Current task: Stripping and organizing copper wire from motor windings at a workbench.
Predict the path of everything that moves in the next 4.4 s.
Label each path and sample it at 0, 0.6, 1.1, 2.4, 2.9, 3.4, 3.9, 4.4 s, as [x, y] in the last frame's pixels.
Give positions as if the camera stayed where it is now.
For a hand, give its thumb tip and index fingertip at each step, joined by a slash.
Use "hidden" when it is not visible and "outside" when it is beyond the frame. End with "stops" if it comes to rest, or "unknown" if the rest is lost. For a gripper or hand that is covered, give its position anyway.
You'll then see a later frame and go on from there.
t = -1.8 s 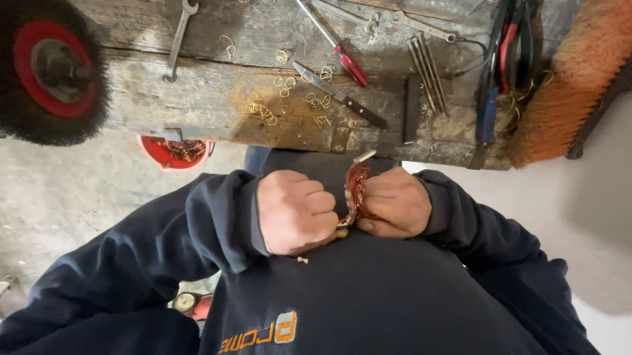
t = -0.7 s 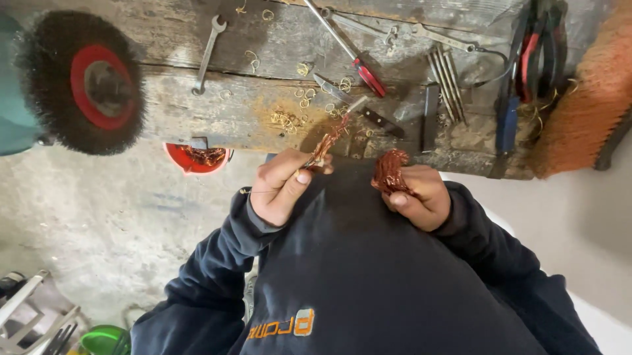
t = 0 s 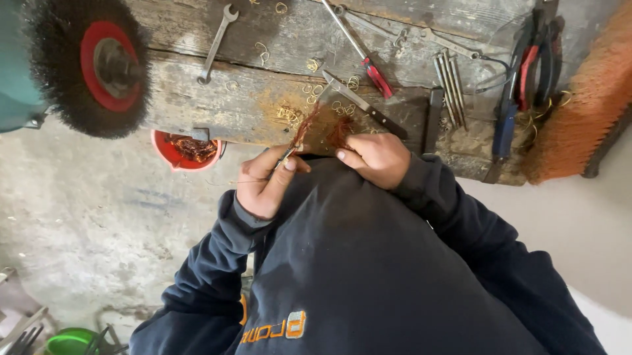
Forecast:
thick copper winding bundle: [341, 134] [346, 132] [378, 132] [199, 152] hidden hidden hidden hidden
twisted copper wire with insulated leads: [302, 131] [298, 138] [310, 128] [98, 269] [147, 227] [144, 230] [154, 228] [157, 218]
left hand: [293, 160]/[304, 149] [289, 156]/[292, 162] [298, 156]/[296, 149] [113, 285]/[126, 276] [151, 245]/[160, 240] [142, 248]/[148, 247] [160, 250]/[149, 244] [158, 248]/[146, 239]
right hand: [341, 156]/[359, 156] [343, 157]/[364, 155] [362, 153]/[365, 157] [202, 165]/[211, 154] [171, 165]/[175, 158] [158, 225]/[138, 212] [163, 223]/[142, 206] [162, 221]/[176, 210]

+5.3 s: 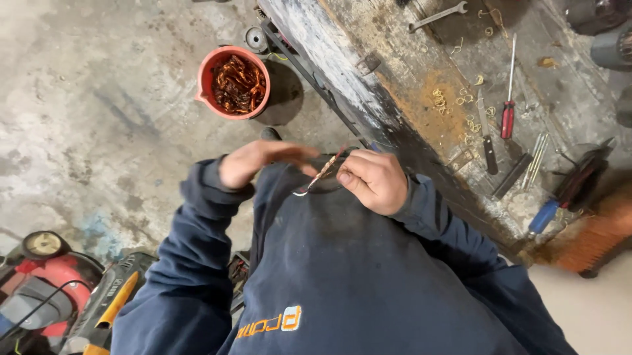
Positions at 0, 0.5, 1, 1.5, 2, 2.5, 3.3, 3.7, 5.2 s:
twisted copper wire with insulated leads: [325, 170] [313, 148] [229, 107] [214, 114] [189, 151] [271, 124] [270, 171] [293, 169] [208, 160]
left hand: [257, 160]/[313, 159] [303, 128]/[312, 134] [191, 88]/[205, 88] [185, 116]/[189, 110] [164, 152]/[168, 148] [253, 123]/[253, 119] [274, 178]/[271, 154] [292, 183]/[290, 177] [219, 181]/[216, 176]
right hand: [340, 175]/[345, 175] [331, 177]/[348, 179] [358, 175]/[377, 184] [337, 134]/[341, 133] [303, 67]/[305, 39] [312, 125]/[300, 126] [289, 174]/[301, 179] [300, 184]/[318, 188] [339, 131]/[343, 149]

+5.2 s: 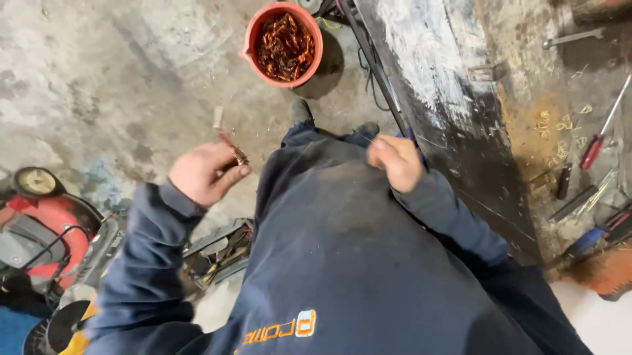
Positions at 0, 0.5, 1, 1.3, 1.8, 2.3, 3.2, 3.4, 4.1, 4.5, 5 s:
twisted copper wire with insulated leads: [233, 148] [263, 159] [279, 161] [304, 166] [348, 204] [249, 179] [285, 164] [305, 169] [315, 171] [320, 170] [322, 163]
left hand: [243, 173]/[239, 165] [279, 180]/[287, 184] [296, 182]/[301, 182] [316, 186]/[323, 184] [344, 223]/[336, 217] [234, 201]/[243, 211] [263, 175]/[281, 198] [288, 164]/[300, 191] [324, 189]/[314, 181] [318, 181]/[318, 171] [322, 178]/[319, 172]
right hand: [379, 144]/[377, 163] [326, 80]/[329, 71] [314, 102]/[309, 86] [341, 172]/[330, 178] [352, 216]/[374, 213] [415, 146]/[432, 151] [322, 140]/[311, 130] [311, 178]/[305, 154] [321, 166]/[318, 151] [329, 160]/[326, 161] [329, 161]/[323, 158]

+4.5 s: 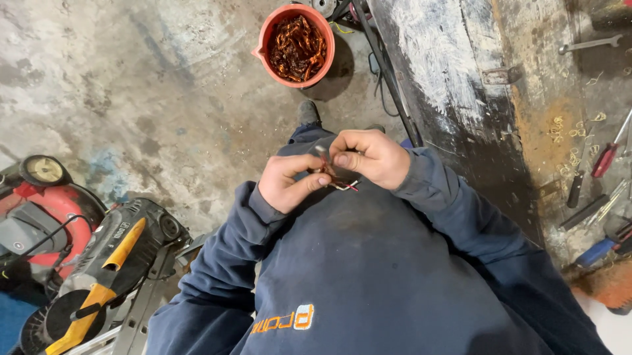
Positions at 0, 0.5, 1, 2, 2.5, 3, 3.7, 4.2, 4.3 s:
twisted copper wire with insulated leads: [329, 171] [331, 164] [329, 158] [352, 187] [358, 182] [310, 152] [361, 165] [348, 164] [350, 163]
left hand: [327, 181]/[327, 172] [330, 179]/[327, 173] [327, 164]/[326, 156] [344, 170]/[331, 186] [342, 167]/[335, 186] [284, 149]/[292, 158] [363, 178]/[362, 164] [347, 172]/[347, 164] [347, 173]/[348, 164]
right hand: [338, 161]/[335, 163] [338, 162]/[332, 159] [352, 157]/[347, 156] [375, 195]/[373, 197] [398, 185]/[395, 185] [451, 166]/[439, 168] [414, 162]/[403, 160] [372, 155]/[370, 144] [367, 161]/[366, 141]

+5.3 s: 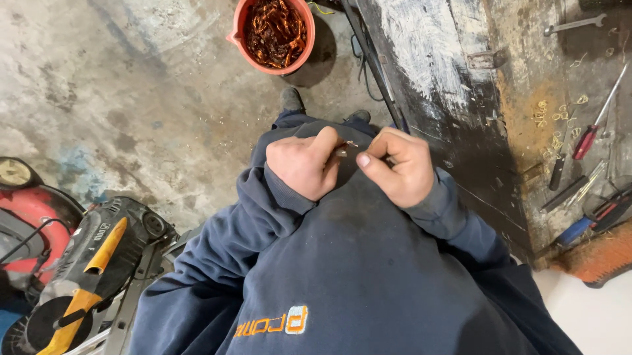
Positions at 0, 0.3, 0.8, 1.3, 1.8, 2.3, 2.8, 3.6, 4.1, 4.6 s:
twisted copper wire with insulated leads: [346, 147] [352, 152] [340, 163] [329, 158] [306, 158] [347, 175] [354, 202] [243, 170] [250, 171] [258, 168]
left hand: [339, 154]/[334, 147] [334, 163]/[349, 145] [343, 166]/[344, 158] [338, 157]/[332, 158] [301, 132]/[304, 134] [348, 180]/[349, 170] [347, 208]/[333, 204] [246, 174]/[246, 167] [252, 175]/[252, 169] [261, 174]/[261, 166]
right hand: [362, 154]/[373, 160] [358, 154]/[364, 156] [351, 167]/[359, 164] [344, 175]/[361, 177] [360, 178]/[373, 177] [422, 139]/[409, 156] [380, 225]/[393, 224] [334, 79]/[336, 78] [320, 39]/[331, 32] [315, 26]/[327, 18]

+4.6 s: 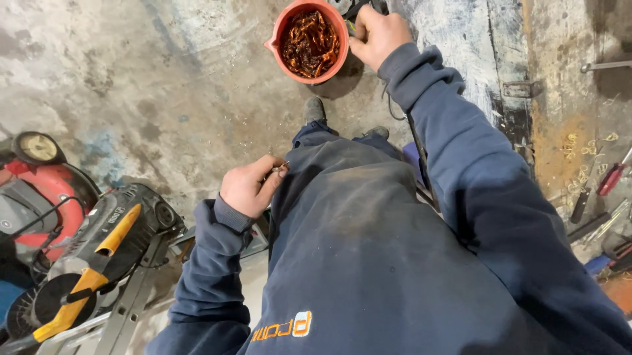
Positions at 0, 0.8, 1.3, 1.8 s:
twisted copper wire with insulated leads: [280, 168] [326, 150] [301, 144] [301, 142]
left hand: [282, 174]/[283, 166] [323, 150]/[332, 137] [275, 121]/[297, 95] [292, 125]/[303, 105]
right hand: [350, 38]/[363, 32] [342, 168]/[335, 143] [352, 149]/[345, 140] [314, 179]/[323, 159]

